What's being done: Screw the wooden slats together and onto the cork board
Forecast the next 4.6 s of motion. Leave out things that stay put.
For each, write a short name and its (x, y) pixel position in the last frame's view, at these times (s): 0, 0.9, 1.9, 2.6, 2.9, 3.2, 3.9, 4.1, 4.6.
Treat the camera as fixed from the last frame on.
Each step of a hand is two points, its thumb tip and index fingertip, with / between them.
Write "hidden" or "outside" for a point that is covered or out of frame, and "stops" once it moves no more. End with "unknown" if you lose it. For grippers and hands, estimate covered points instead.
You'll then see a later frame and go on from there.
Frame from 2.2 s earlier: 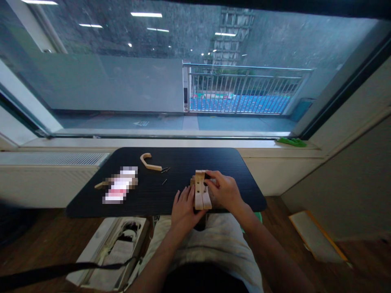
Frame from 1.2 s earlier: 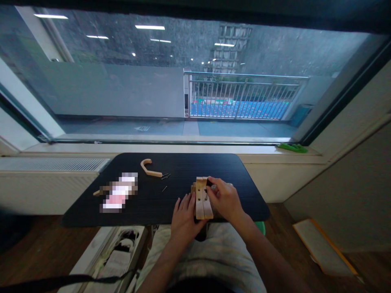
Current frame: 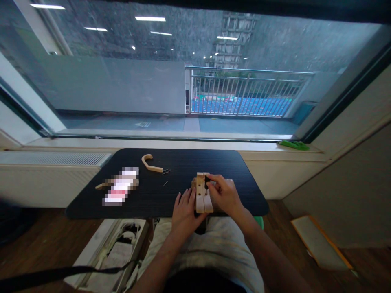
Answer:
right hand: (209, 183)/(205, 178) (211, 182)/(209, 178) (216, 180)/(210, 170) (210, 185)/(197, 184) (211, 182)/(200, 180) (209, 180)/(205, 177) (207, 181)/(210, 183) (205, 180)/(207, 181) (206, 184)/(206, 184)

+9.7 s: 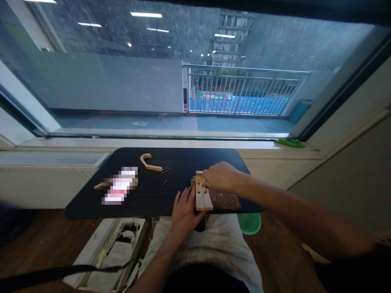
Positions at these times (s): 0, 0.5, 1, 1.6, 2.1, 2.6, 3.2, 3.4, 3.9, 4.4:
black-handled screwdriver: hidden hidden (222, 167) (240, 183) (236, 188) (238, 190) (236, 184) stops
left hand: (205, 208)/(195, 187) (205, 208)/(195, 187) (205, 209)/(195, 188) (203, 212)/(195, 190) (201, 223)/(194, 194) (197, 220)/(194, 195) (198, 221)/(194, 194) (152, 193)/(152, 183) (110, 188)/(108, 182) (117, 182)/(123, 181)
right hand: (202, 182)/(207, 181) (202, 182)/(209, 182) (223, 165)/(222, 167) (244, 186)/(241, 181) (239, 193)/(238, 191) (242, 196)/(240, 193) (238, 190)/(237, 188) stops

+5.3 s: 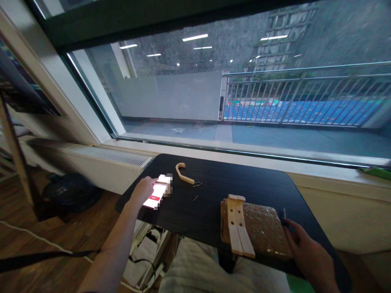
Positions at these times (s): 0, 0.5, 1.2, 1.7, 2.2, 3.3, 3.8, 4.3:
curved wooden slat: (181, 177) (181, 177) (181, 177) (181, 174) (180, 175) (191, 182) (200, 197) (202, 204)
left hand: (151, 184)/(158, 179) (152, 181)/(154, 174) (168, 175)/(168, 176) (181, 182)/(185, 175) (183, 182)/(188, 176) (196, 188)/(196, 184) (197, 212)/(199, 203) (195, 220)/(200, 214)

